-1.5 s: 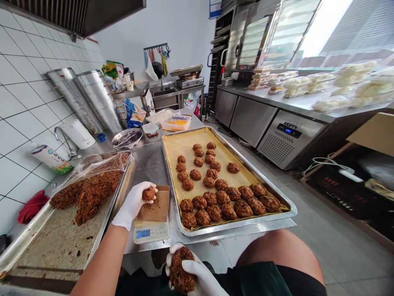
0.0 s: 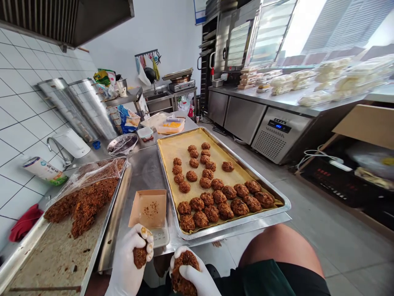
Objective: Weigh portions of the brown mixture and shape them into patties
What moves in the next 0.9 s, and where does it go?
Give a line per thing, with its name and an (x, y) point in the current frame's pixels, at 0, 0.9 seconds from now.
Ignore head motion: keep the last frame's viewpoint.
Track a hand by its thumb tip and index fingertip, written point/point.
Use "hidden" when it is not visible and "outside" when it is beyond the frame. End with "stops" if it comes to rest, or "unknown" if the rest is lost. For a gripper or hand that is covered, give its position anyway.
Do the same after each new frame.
brown mixture patty: (140, 253) (143, 244)
left hand: (149, 237)/(146, 236) (155, 235)/(151, 229)
right hand: (181, 267)/(177, 260) (184, 258)/(181, 253)

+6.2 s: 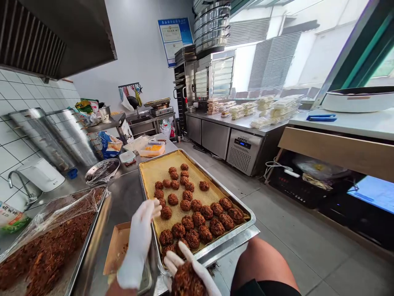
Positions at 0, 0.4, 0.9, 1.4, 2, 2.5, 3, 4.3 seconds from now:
large lump of brown mixture: (188, 282) (153, 289) outside outside outside outside outside outside
brown mixture patty: hidden hidden hidden hidden hidden outside outside (122, 241)
left hand: (160, 207)/(158, 203) (156, 272)/(156, 270) (141, 292)/(144, 287) (137, 284)/outside (143, 285)/(145, 277) (134, 287)/(133, 295) (138, 282)/(138, 283) unknown
right hand: (196, 256)/(182, 241) (161, 268)/(156, 254) unknown

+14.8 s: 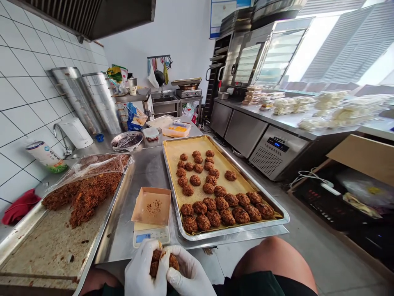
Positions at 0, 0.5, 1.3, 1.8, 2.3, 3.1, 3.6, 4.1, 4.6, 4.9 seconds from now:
large lump of brown mixture: (172, 265) (187, 263) (183, 268) (181, 266) (182, 269) (194, 267) (188, 268) (188, 267) (184, 268) (185, 268)
brown mixture patty: (156, 263) (142, 219) (150, 206) stops
left hand: (163, 252)/(162, 249) (151, 214)/(153, 215) (181, 274)/(183, 256) (172, 272)/(175, 257) (169, 266)/(176, 265) (141, 219)/(142, 212) (143, 203)/(151, 200) unknown
right hand: (170, 272)/(163, 260) (189, 254)/(181, 252) (186, 255)/(177, 245) (180, 264)/(172, 247) (174, 261)/(170, 263) (186, 255)/(185, 258) (188, 258)/(181, 259) (189, 260)/(182, 251) (184, 271)/(182, 262) (185, 269)/(179, 260)

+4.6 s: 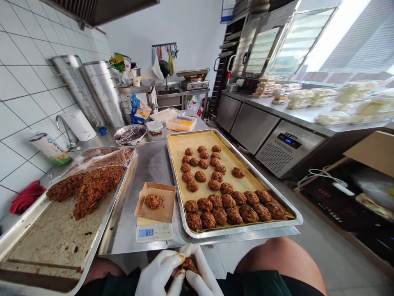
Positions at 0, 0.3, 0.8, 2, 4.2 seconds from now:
large lump of brown mixture: (188, 268) (189, 269) (182, 271) (204, 275) (193, 274)
brown mixture patty: (153, 201) (153, 201) (153, 201) (153, 201) (152, 227)
left hand: (179, 270)/(185, 260) (184, 273)/(188, 265) (177, 270)/(184, 270) (152, 201)/(158, 200) (166, 226)/(162, 218)
right hand: (189, 272)/(186, 262) (190, 270)/(183, 261) (186, 266)/(181, 259) (200, 257)/(200, 261) (188, 265)/(187, 263)

